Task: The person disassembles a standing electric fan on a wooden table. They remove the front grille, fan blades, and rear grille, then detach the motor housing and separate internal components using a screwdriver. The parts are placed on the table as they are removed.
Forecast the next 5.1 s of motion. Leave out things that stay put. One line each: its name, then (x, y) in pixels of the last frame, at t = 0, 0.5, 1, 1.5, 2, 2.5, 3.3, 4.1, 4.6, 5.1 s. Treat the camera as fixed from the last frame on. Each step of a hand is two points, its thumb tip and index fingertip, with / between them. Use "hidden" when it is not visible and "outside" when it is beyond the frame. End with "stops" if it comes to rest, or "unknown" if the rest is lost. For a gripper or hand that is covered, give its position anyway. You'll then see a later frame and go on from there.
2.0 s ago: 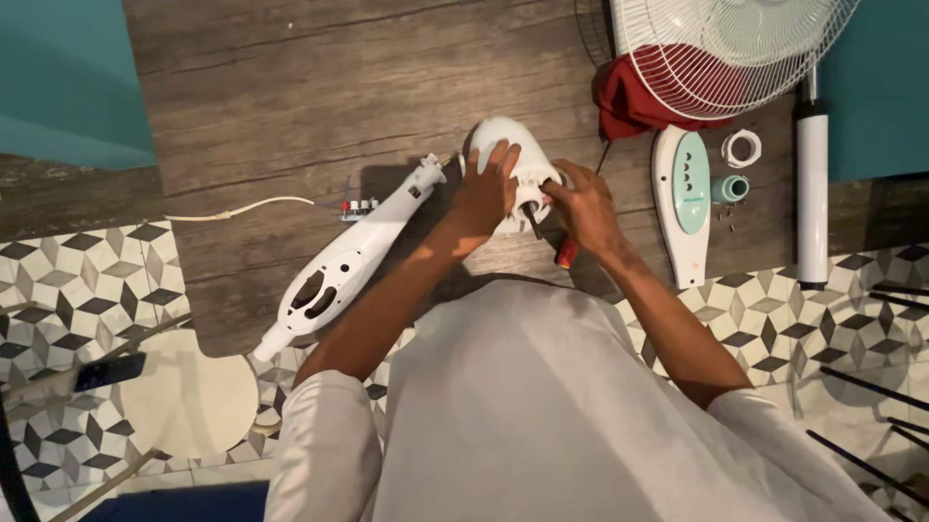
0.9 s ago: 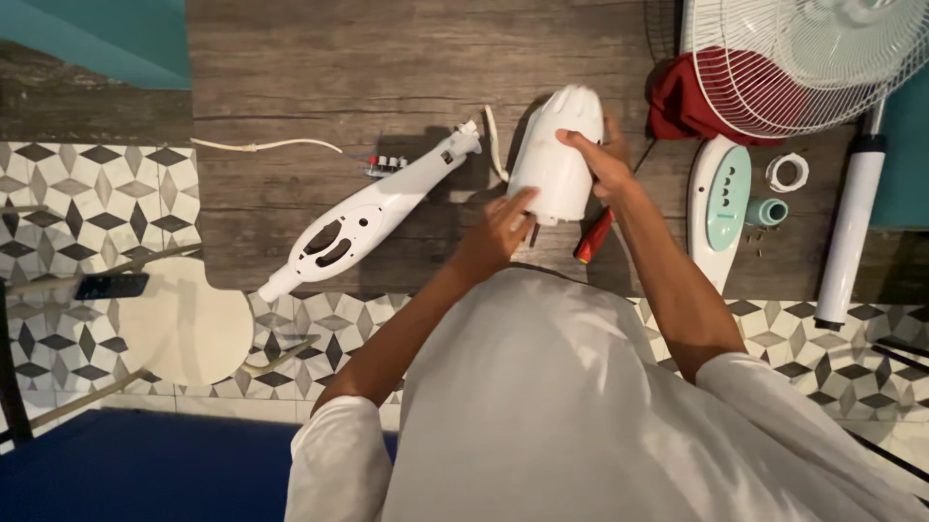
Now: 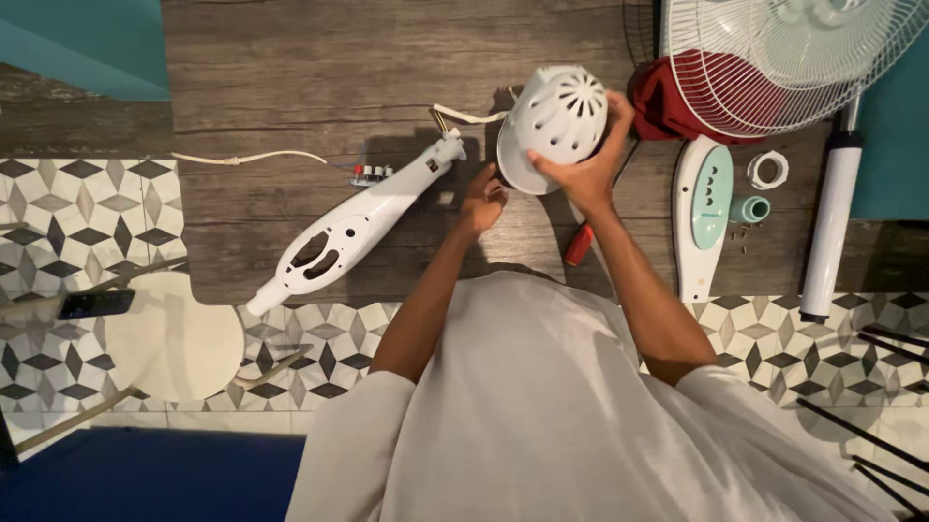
white fan motor housing: (553, 128) (606, 113) (604, 122) (595, 134) (592, 141) (617, 138) (588, 140) (584, 127) (619, 132) (606, 148)
left hand: (510, 184)/(508, 160) (504, 176)/(502, 159) (515, 181)/(512, 160) (524, 184)/(522, 171) (522, 185)/(521, 181) (527, 188)/(537, 181) (527, 191)/(532, 179) (533, 180)/(526, 147) (561, 187)/(546, 160) (579, 190)/(556, 173)
right hand: (531, 153)/(605, 96) (619, 104)/(674, 90) (608, 120)/(673, 100) (599, 137)/(669, 110) (594, 142)/(659, 116) (636, 126)/(688, 111) (569, 154)/(650, 100) (564, 138)/(657, 95) (667, 113)/(662, 96) (661, 111)/(625, 107)

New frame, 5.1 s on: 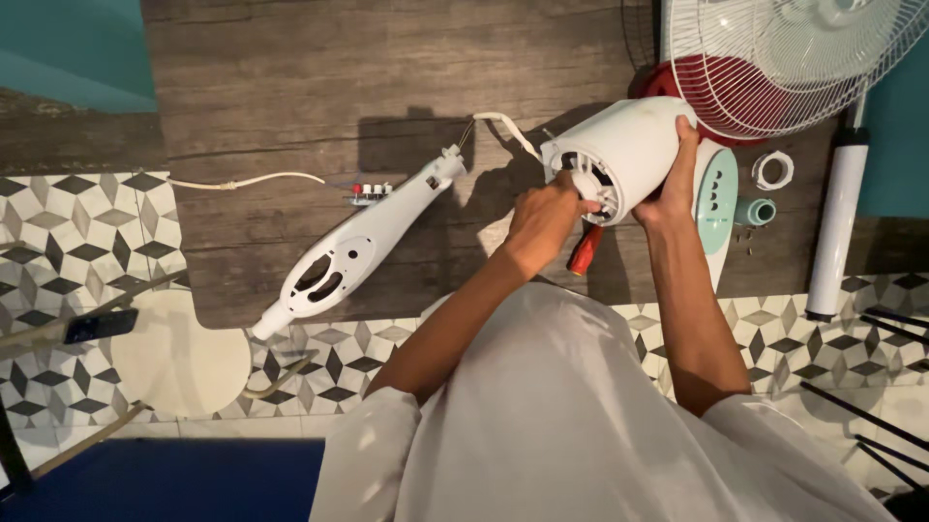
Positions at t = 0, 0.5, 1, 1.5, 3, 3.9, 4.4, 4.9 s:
white fan motor housing: (624, 154) (616, 160) (602, 158) (601, 158) (587, 155) (585, 137) (607, 115) (610, 93)
round white slotted motor cover plate: (586, 184) (589, 165) (570, 162) (553, 164) (538, 165) (550, 159) (577, 121) (575, 88)
left hand: (595, 200)/(569, 181) (573, 181)/(570, 169) (558, 200)/(551, 192) (538, 208)/(563, 192) (534, 204)/(550, 191) (535, 173)/(532, 159) (571, 113)/(568, 97) (568, 67)/(568, 70)
right hand: (686, 114)/(644, 105) (674, 129)/(620, 124) (664, 131)/(606, 126) (655, 131)/(611, 129) (626, 122)/(612, 135) (634, 110)/(615, 120) (636, 143)/(627, 132) (519, 261)/(511, 247)

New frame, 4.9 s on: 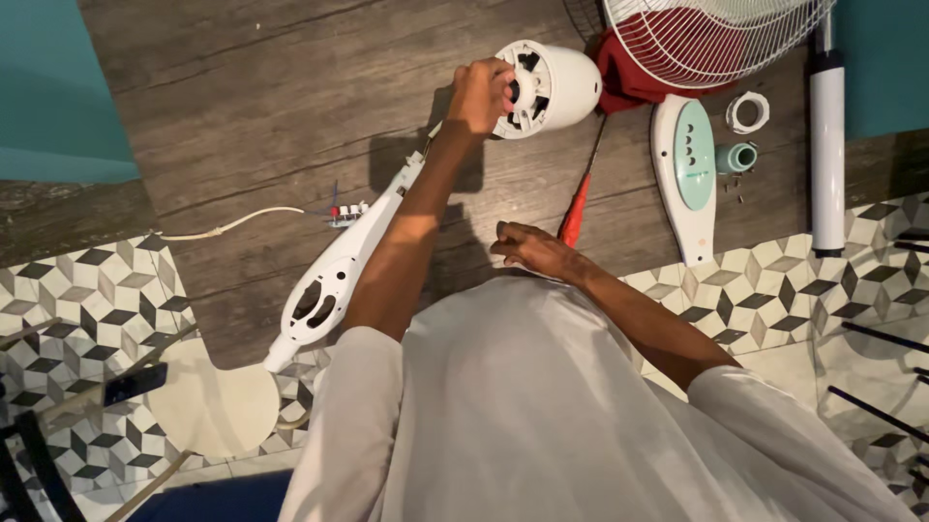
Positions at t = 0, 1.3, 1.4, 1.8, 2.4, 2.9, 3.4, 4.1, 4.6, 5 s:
white fan motor housing: (556, 87) (548, 110) (553, 115) (575, 139) (578, 141) (579, 139) (543, 163) (570, 130) (563, 118) (564, 91)
round white slotted motor cover plate: (521, 90) (514, 148) (522, 160) (542, 189) (544, 185) (542, 186) (541, 187) (570, 128) (563, 113) (565, 81)
red-handled screwdriver: (582, 191) (582, 191) (582, 191) (582, 191) (582, 191) (612, 200) (602, 214) (630, 118) (617, 115) (614, 107)
left hand: (509, 72)/(512, 74) (507, 157)/(506, 143) (509, 174)/(506, 153) (531, 203)/(526, 193) (540, 199)/(523, 171) (537, 173)/(584, 145) (525, 195)/(534, 136) (574, 125)/(555, 96) (568, 80)/(564, 48) (581, 142)/(517, 61)
right hand: (507, 266)/(495, 253) (600, 194)/(598, 191) (661, 189)/(660, 188) (745, 190)/(746, 189) (754, 197)/(753, 195) (605, 233)/(634, 208) (602, 218)/(610, 202) (599, 122)/(620, 108) (594, 102)/(615, 98) (620, 82)/(611, 77)

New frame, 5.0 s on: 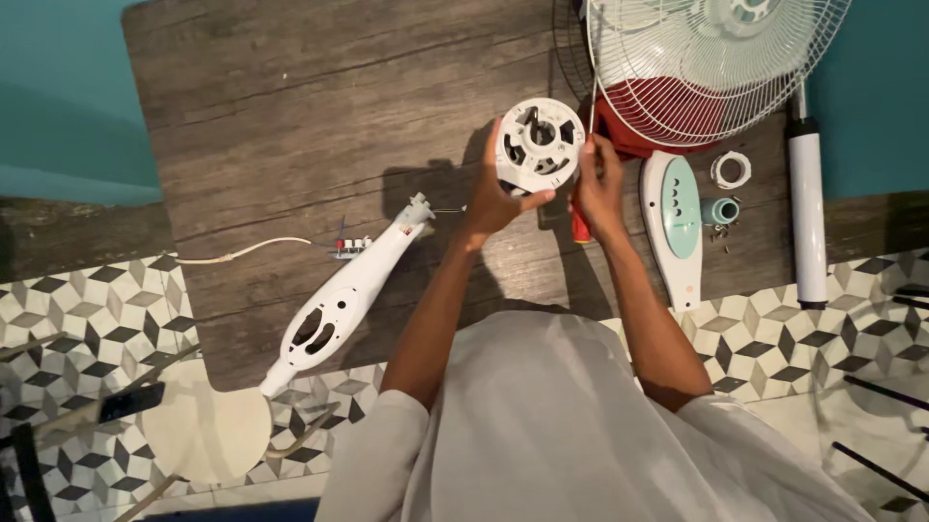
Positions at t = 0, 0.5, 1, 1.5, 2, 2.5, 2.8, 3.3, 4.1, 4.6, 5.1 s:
white fan motor housing: (537, 151) (541, 143) (548, 151) (552, 151) (549, 148) (535, 136) (539, 136) (569, 144) (567, 141) (562, 156) (563, 173)
round white slotted motor cover plate: (539, 142) (545, 133) (555, 142) (557, 142) (553, 139) (535, 122) (539, 123) (567, 135) (567, 131) (562, 150) (563, 167)
red-handled screwdriver: (586, 167) (609, 200) (595, 193) (566, 221) (567, 226) (619, 232) (581, 225) (601, 259) stops
left hand: (551, 197)/(497, 121) (553, 190)/(514, 116) (563, 198)/(512, 124) (566, 190)/(510, 125) (566, 183)/(511, 128) (555, 175)/(492, 122) (559, 173)/(495, 121) (574, 189)/(528, 114) (568, 191)/(529, 124) (561, 208)/(523, 139) (557, 223)/(527, 132)
right hand: (588, 146)/(582, 141) (634, 231)/(618, 201) (618, 223)/(599, 188) (575, 252)/(570, 213) (572, 254)/(570, 221) (613, 247)/(623, 223) (578, 243)/(587, 222) (585, 190)/(588, 154) (594, 186)/(578, 169) (575, 202)/(592, 174) (551, 222)/(581, 134)

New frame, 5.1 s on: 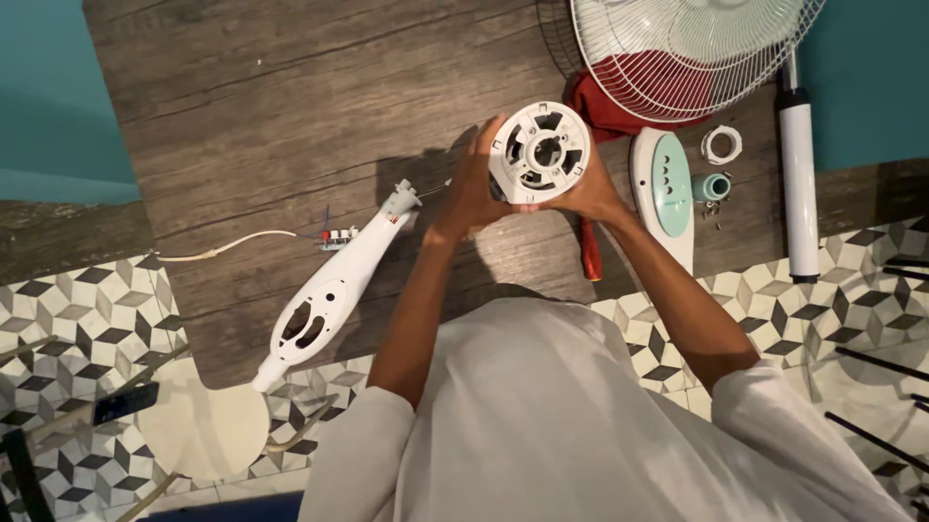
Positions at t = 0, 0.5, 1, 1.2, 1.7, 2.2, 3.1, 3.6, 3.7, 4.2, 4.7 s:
white fan motor housing: (537, 157) (509, 153) (508, 155) (510, 155) (510, 158) (478, 155) (464, 149) (475, 144) stops
round white slotted motor cover plate: (540, 151) (525, 142) (527, 150) (537, 151) (495, 124) (391, 220) (370, 260) (425, 246) (442, 247) (485, 251) (477, 237)
red-handled screwdriver: (589, 242) (589, 242) (589, 242) (589, 242) (589, 242) (589, 242) (589, 242) (589, 242) (589, 242) (584, 216) (599, 246)
left hand: (537, 209)/(501, 116) (524, 193)/(548, 107) (522, 206)/(555, 128) (529, 209)/(564, 127) (507, 175)/(507, 83) (400, 223)/(370, 171) (326, 246)/(364, 228) (396, 228)/(431, 216) (414, 230)/(447, 217) (451, 231)/(485, 221) (447, 230)/(455, 219)
right hand: (531, 208)/(558, 115) (503, 197)/(541, 114) (506, 195)/(530, 124) (513, 192)/(531, 132) (499, 199)/(529, 105) (489, 199)/(496, 106) (449, 180)/(442, 92) (432, 251)/(433, 233) (451, 260)/(452, 242) (577, 214)/(601, 178) (582, 209)/(595, 167)

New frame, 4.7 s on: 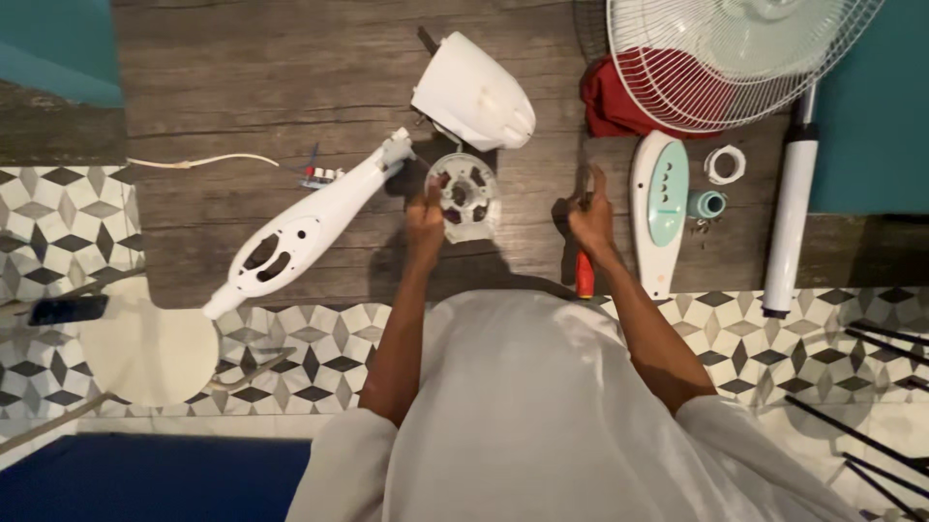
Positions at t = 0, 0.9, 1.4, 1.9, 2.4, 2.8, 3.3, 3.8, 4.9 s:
round white slotted motor cover plate: (464, 197) (494, 174) (524, 181) (533, 189) (523, 215) (505, 220) (494, 224) (619, 229) (737, 268)
red-handled screwdriver: (585, 232) (517, 216) (543, 224) (575, 232) (588, 220) (571, 215) stops
left hand: (436, 181)/(447, 175) (467, 177)/(466, 155) (510, 196)/(513, 163) (518, 197)/(512, 179) (509, 212)/(510, 218) (491, 215)/(491, 217) (491, 226)/(480, 212) (615, 259)/(609, 220) (710, 285)/(752, 254)
right hand: (576, 194)/(598, 152) (547, 253)/(525, 213) (569, 264)/(554, 219) (599, 262)/(583, 223) (591, 225)/(593, 186) (571, 217)/(569, 194) (531, 234)/(530, 226) (698, 260)/(701, 253) (739, 306)/(750, 262)

